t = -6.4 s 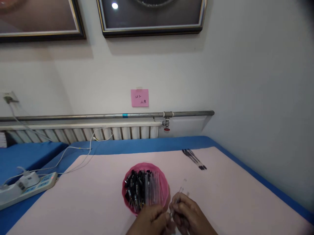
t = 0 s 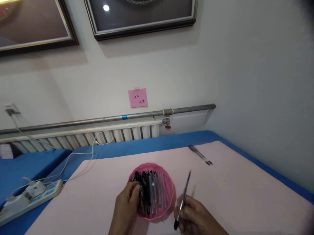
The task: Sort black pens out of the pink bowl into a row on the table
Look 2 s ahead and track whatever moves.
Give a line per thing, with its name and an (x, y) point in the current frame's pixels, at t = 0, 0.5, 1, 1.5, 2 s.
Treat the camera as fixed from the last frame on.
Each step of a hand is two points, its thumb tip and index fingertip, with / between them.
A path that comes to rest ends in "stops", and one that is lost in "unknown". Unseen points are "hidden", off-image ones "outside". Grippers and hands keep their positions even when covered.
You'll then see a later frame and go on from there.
left hand: (143, 185)/(143, 188) (183, 219)/(184, 227) (184, 217)/(182, 231) (183, 218)/(181, 230) (174, 211)/(179, 231)
right hand: (177, 209)/(178, 210) (176, 203)/(178, 210) (178, 205)/(179, 211) (177, 204)/(178, 208) (179, 201)/(178, 204)

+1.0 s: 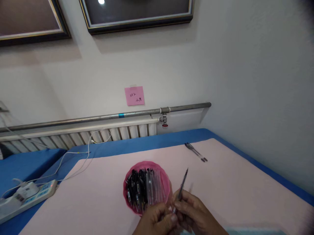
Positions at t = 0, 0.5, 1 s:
left hand: (179, 213)/(177, 227) (179, 213)/(177, 225) (170, 208)/(174, 226)
right hand: (173, 201)/(175, 207) (173, 200)/(173, 204) (174, 197)/(173, 200)

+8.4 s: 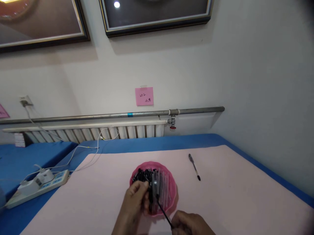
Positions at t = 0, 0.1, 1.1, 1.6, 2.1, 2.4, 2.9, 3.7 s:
black pen with clear barrel: hidden hidden (159, 179) (175, 187) (178, 189) (177, 189) (179, 193) (176, 196)
thin black ink refill: hidden (169, 203) (163, 179) stops
left hand: (149, 180)/(146, 194) (142, 178)/(137, 191) (153, 189)/(155, 194) (169, 203)/(169, 207) (173, 200)/(179, 221) (180, 206)/(173, 213) (174, 199)/(182, 216) (181, 210)/(177, 218)

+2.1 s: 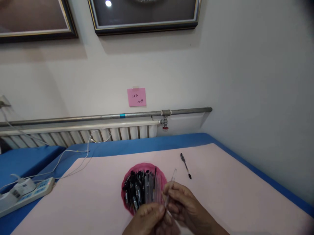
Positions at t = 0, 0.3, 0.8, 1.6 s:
black pen with clear barrel: (169, 189) (169, 189) (171, 193) (168, 196)
left hand: (165, 201)/(171, 222) (172, 207)/(165, 214) (166, 200)/(174, 216) (172, 210)/(169, 218)

